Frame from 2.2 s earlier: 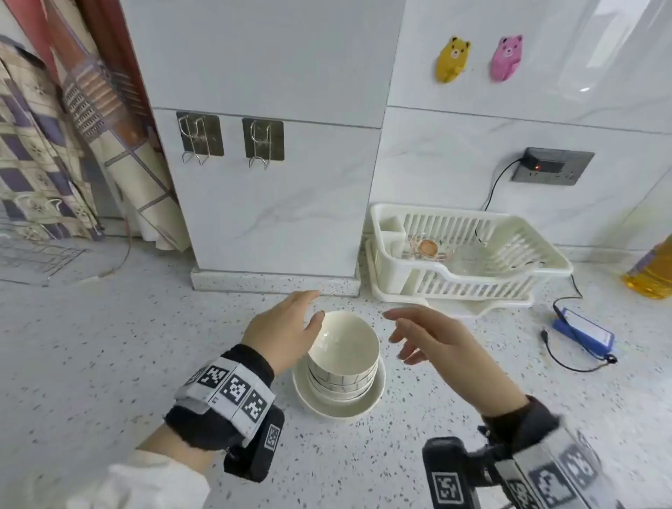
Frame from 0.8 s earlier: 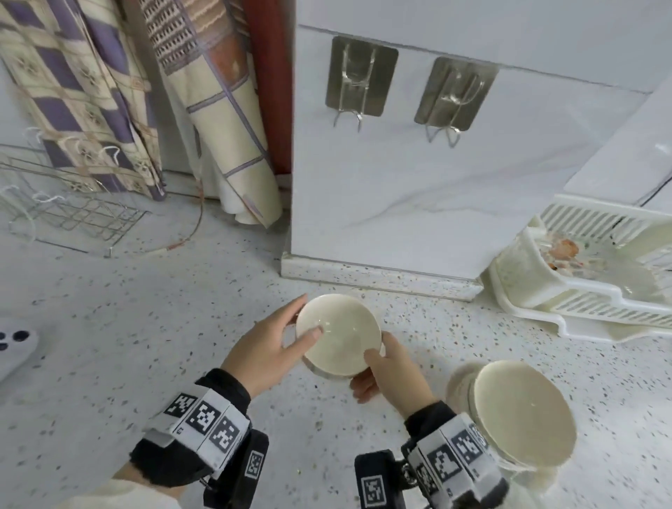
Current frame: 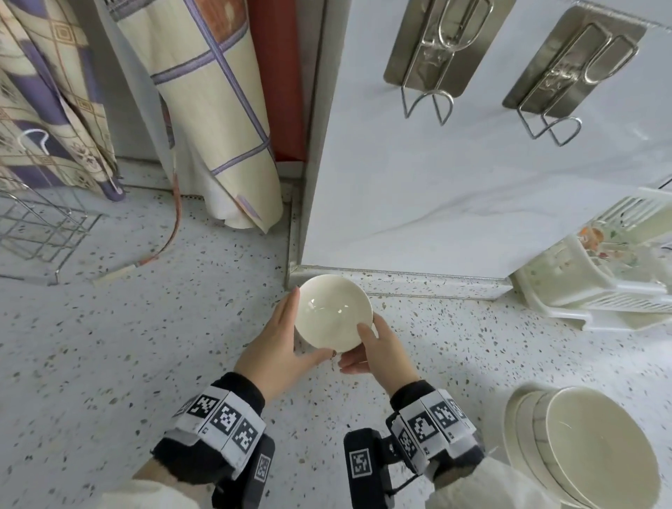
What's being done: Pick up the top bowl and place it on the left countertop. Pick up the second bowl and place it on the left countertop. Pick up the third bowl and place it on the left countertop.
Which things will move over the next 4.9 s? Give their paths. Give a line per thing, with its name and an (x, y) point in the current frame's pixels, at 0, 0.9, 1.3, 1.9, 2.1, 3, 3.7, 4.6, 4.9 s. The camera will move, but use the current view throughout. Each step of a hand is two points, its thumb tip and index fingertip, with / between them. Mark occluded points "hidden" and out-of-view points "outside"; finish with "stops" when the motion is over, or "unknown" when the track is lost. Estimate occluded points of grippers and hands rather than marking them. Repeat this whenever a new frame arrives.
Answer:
cream bowl with grid pattern: (333, 313) (345, 344) stops
cream bowl with grid pattern: (601, 447) (601, 447) (581, 440) (591, 431) (569, 404) (333, 300) stops
small white bowl: (526, 441) (526, 441) (526, 441) (526, 441) (526, 441) (526, 441) (526, 441) (554, 432) (575, 434)
left hand: (336, 345)/(296, 280) (449, 388)/(452, 360) (570, 438)/(537, 394) (572, 446)/(549, 401) (545, 416)/(525, 369) (303, 300)/(305, 288) (311, 306)/(298, 278) (555, 451)/(517, 418) (552, 450)/(530, 400)
right hand: (359, 323)/(356, 307) (612, 414)/(582, 403) (625, 435)/(611, 401) (668, 439)/(634, 394) (647, 420)/(615, 375) (374, 311)/(367, 283) (394, 323)/(386, 300) (606, 457)/(592, 429) (639, 453)/(619, 415)

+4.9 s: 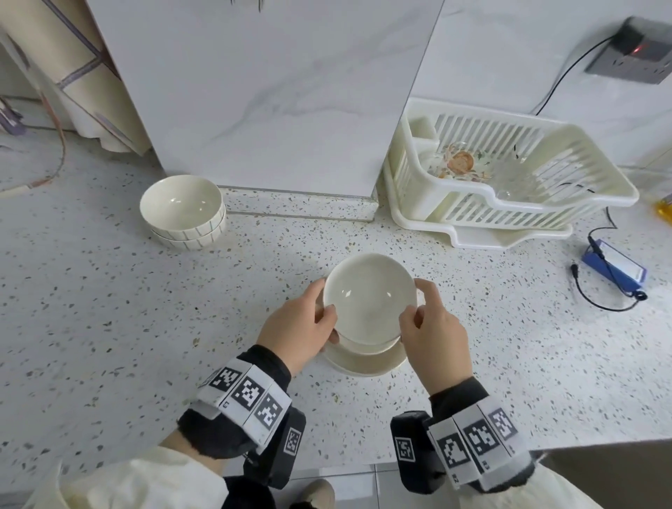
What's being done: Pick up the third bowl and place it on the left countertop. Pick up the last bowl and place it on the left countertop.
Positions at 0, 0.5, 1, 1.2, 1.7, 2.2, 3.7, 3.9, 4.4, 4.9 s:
small white bowl: (370, 299) (279, 227) (263, 232) (267, 224) (267, 217) (270, 244) stops
small white bowl: (366, 348) (366, 348) (366, 348) (366, 348) (366, 348) (366, 348) (300, 225) (278, 210) (273, 210) (269, 207)
left hand: (334, 304)/(333, 273) (250, 233)/(252, 213) (254, 256)/(242, 216) (253, 249)/(244, 211) (255, 245)/(241, 209) (262, 276)/(268, 264) (276, 237)/(262, 205) (248, 216)/(244, 195) (246, 214)/(244, 196) (246, 218)/(248, 203)
right hand: (410, 306)/(407, 281) (309, 248)/(313, 232) (288, 249)/(297, 240) (284, 241)/(299, 230) (275, 235)/(294, 222) (346, 263)/(340, 257) (337, 232)/(331, 224) (313, 217)/(307, 210) (305, 217)/(300, 214) (301, 215)/(301, 212)

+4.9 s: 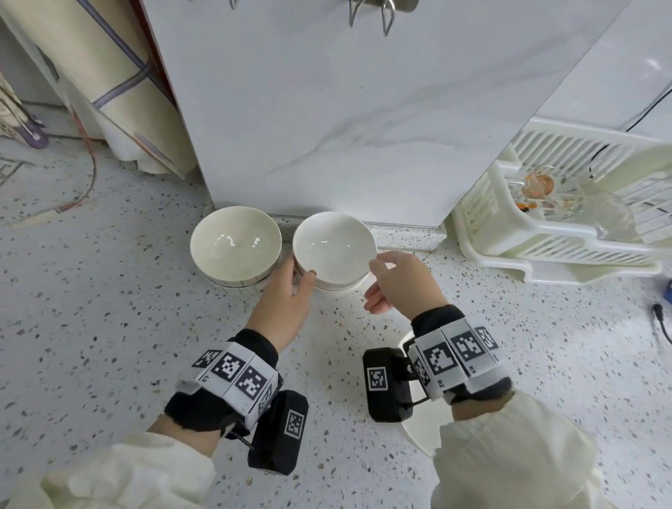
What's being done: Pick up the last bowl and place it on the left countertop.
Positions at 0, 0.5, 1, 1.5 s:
large white bowl: (426, 425) (426, 425) (503, 441) (472, 316)
left hand: (314, 267)/(311, 243) (393, 362)/(383, 335) (411, 401)/(390, 374) (414, 323)/(394, 292)
right hand: (375, 261)/(369, 252) (494, 356)/(478, 337) (499, 411)/(475, 387) (472, 335)/(458, 317)

